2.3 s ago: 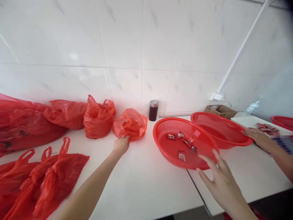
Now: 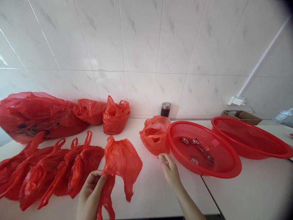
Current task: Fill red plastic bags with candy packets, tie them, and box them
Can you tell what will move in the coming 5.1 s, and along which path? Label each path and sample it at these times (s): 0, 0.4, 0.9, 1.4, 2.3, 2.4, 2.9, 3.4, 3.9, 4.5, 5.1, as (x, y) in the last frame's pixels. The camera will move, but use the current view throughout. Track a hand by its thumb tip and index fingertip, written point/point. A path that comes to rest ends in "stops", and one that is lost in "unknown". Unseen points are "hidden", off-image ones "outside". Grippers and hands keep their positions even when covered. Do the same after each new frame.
small red plastic bag: (122, 164) (126, 185) (134, 181) (139, 179) (131, 197) (130, 197) (151, 189) (155, 186) (160, 191) (163, 189) (163, 190)
handful of red candy packets: (192, 143) (192, 143) (192, 143) (192, 143) (192, 143) (192, 143) (192, 143) (182, 141) (187, 142) (182, 148) (185, 135)
left hand: (109, 171)/(105, 173) (117, 176)/(114, 179) (114, 184)/(117, 184) (119, 176)/(115, 168) (129, 180)/(126, 185) (121, 177)/(121, 180) (133, 178)/(131, 167) (138, 175)/(135, 167) (142, 178)/(138, 169) stops
right hand: (160, 154)/(157, 158) (141, 161)/(141, 155) (156, 168)/(149, 166) (157, 169)/(153, 169) (146, 190)/(138, 179) (152, 196)/(142, 177) (185, 143)/(182, 132) (180, 145)/(180, 141) (185, 136)/(185, 138) (179, 153)/(177, 145) (181, 137)/(183, 134)

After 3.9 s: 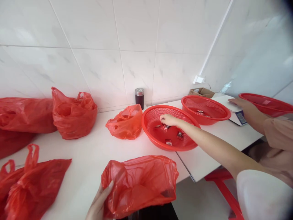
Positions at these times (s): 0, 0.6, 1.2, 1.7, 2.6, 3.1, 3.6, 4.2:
small red plastic bag: (140, 185) (142, 181) (142, 183) (133, 182) hidden hidden hidden (127, 179)
handful of red candy packets: (163, 126) (159, 133) (159, 120) (135, 165) stops
handful of red candy packets: (174, 139) (174, 139) (174, 139) (174, 139) (171, 141) (171, 133) (169, 132) (139, 158)
left hand: (117, 181)/(114, 171) (119, 180)/(116, 169) (118, 180)/(116, 169) (117, 188)/(116, 174) unknown
right hand: (160, 121)/(161, 123) (157, 138)/(154, 131) (154, 125)/(157, 120) (129, 164)/(130, 160) (165, 141)/(167, 131) (167, 135)/(167, 132) (166, 135)/(163, 132) (135, 169)/(130, 161)

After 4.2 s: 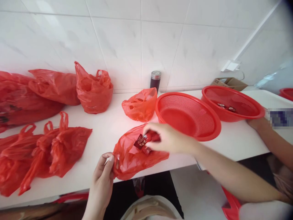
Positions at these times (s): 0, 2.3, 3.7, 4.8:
small red plastic bag: (139, 153) (89, 182) (107, 172) (117, 157)
right hand: (148, 145)/(143, 138) (88, 111)/(70, 104) (109, 145)/(104, 139) (129, 133)/(125, 129)

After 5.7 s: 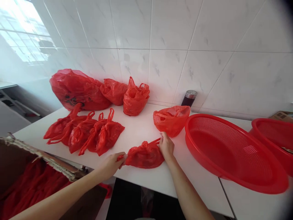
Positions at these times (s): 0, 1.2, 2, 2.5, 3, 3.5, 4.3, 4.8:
red plastic colander basket: (276, 141) (276, 141) outside outside (212, 152) (231, 152) (221, 138) (221, 138)
open red bag of spare bags: (171, 120) (171, 120) (171, 120) (171, 120) (171, 120) (167, 124) (156, 140) (157, 140)
small red plastic bag: (145, 155) (113, 131) (113, 134) stops
bunch of red candy packets: outside outside outside (252, 149) (199, 142) (224, 149) (220, 146) (220, 146)
left hand: (125, 152)/(121, 162) (121, 139)/(124, 133) (174, 166)/(171, 155) (221, 170)/(221, 160) unknown
right hand: (163, 137)/(161, 134) (166, 137)/(163, 134) outside outside (256, 190)/(259, 186) (240, 184)/(243, 180) (170, 147)/(166, 146) (158, 141)/(157, 143)

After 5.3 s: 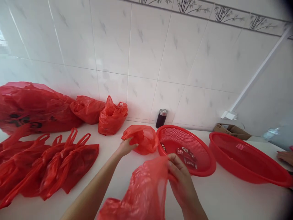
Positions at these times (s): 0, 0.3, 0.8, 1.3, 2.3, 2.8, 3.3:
open red bag of spare bags: (140, 144) (142, 136) stops
small red plastic bag: (142, 193) (143, 201) (147, 209) (138, 183) (149, 213) (144, 206) (146, 194)
right hand: (170, 162)/(169, 166) (156, 158)/(156, 160) (136, 179)/(141, 178) (165, 165)/(167, 161) (172, 183)/(164, 170) (184, 151)/(179, 140) (188, 163)/(181, 155)

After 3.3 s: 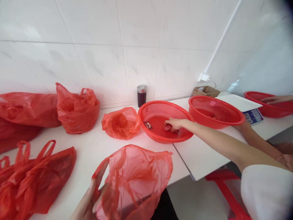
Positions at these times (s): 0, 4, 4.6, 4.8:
small red plastic bag: (134, 182) (104, 216) (100, 184) (92, 186)
left hand: (104, 186)/(102, 164) (124, 171)/(118, 165) (103, 137)/(105, 153) (96, 138)/(105, 148)
right hand: (173, 133)/(166, 127) (106, 148)/(97, 145) (109, 150)/(111, 144) (100, 173)/(105, 169)

